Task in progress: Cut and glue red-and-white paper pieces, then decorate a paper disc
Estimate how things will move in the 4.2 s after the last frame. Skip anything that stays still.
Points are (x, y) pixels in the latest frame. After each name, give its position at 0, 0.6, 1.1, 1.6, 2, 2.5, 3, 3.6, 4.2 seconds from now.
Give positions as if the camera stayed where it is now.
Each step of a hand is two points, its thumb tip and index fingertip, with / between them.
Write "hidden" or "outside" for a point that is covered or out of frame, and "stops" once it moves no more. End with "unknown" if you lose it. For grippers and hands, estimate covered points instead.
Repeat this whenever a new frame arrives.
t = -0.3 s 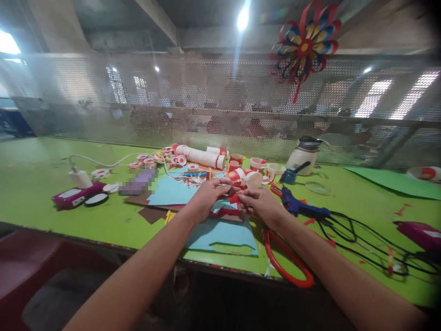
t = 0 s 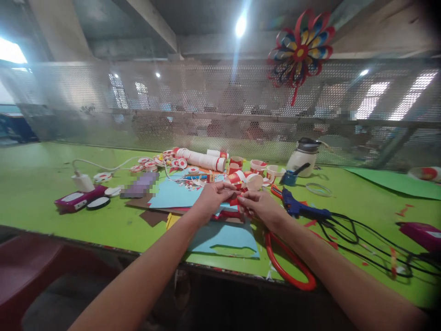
left hand: (236, 192)/(238, 190) (239, 199)/(240, 196) (225, 184)/(226, 180) (232, 193)/(230, 189) (232, 194)/(232, 191) (235, 194)/(233, 190) (232, 195)/(232, 189) (238, 198)/(233, 190) (232, 191)/(230, 188)

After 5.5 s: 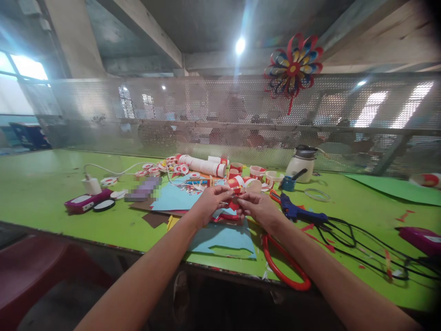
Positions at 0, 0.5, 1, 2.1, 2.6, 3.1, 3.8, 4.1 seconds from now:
small red and brown paper piece: (234, 201) (236, 201) (238, 198) (240, 196) (242, 198) (241, 200) (243, 198) (242, 197)
left hand: (237, 194)/(234, 194) (242, 202)/(234, 202) (244, 199)/(238, 200) (243, 195)/(241, 198) (246, 200)/(242, 203) (247, 202)/(241, 203) (248, 200)/(243, 202) (245, 201)/(239, 201)
right hand: (237, 201)/(238, 203) (238, 202)/(239, 202) (240, 196)/(241, 200) (242, 193)/(245, 199) (242, 193)/(244, 200) (241, 194)/(244, 202) (243, 192)/(244, 199) (245, 190)/(244, 196)

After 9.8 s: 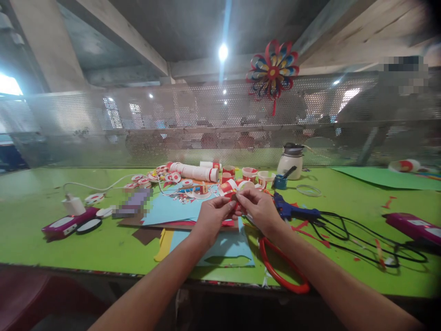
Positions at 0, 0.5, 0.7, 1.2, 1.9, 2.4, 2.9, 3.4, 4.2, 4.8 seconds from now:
right hand: (237, 196)/(236, 200) (236, 196)/(237, 200) (238, 194)/(238, 200) (240, 192)/(244, 204) (236, 193)/(238, 201) (237, 194)/(237, 200) (237, 195)/(237, 201) (242, 191)/(240, 201) (239, 194)/(241, 202) (235, 197)/(238, 204)

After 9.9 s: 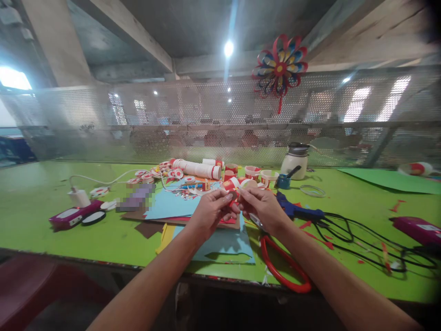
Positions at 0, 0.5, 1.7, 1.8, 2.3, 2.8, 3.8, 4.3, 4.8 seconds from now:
small red and brown paper piece: (235, 196) (236, 196) (236, 197) (236, 198) (236, 200) (237, 199) (227, 194) (210, 178) (212, 178)
left hand: (238, 196)/(232, 202) (239, 196)/(235, 202) (239, 196)/(236, 202) (239, 196)/(236, 202) (240, 198)/(238, 204) (241, 198)/(239, 204) (227, 192)/(226, 199) (212, 181)/(212, 183) (215, 182)/(214, 183)
right hand: (241, 190)/(240, 203) (241, 192)/(242, 199) (239, 196)/(239, 199) (239, 196)/(239, 200) (238, 197)/(240, 202) (238, 197)/(241, 202) (226, 210)/(234, 220) (236, 218)/(240, 229) (293, 260)/(278, 232)

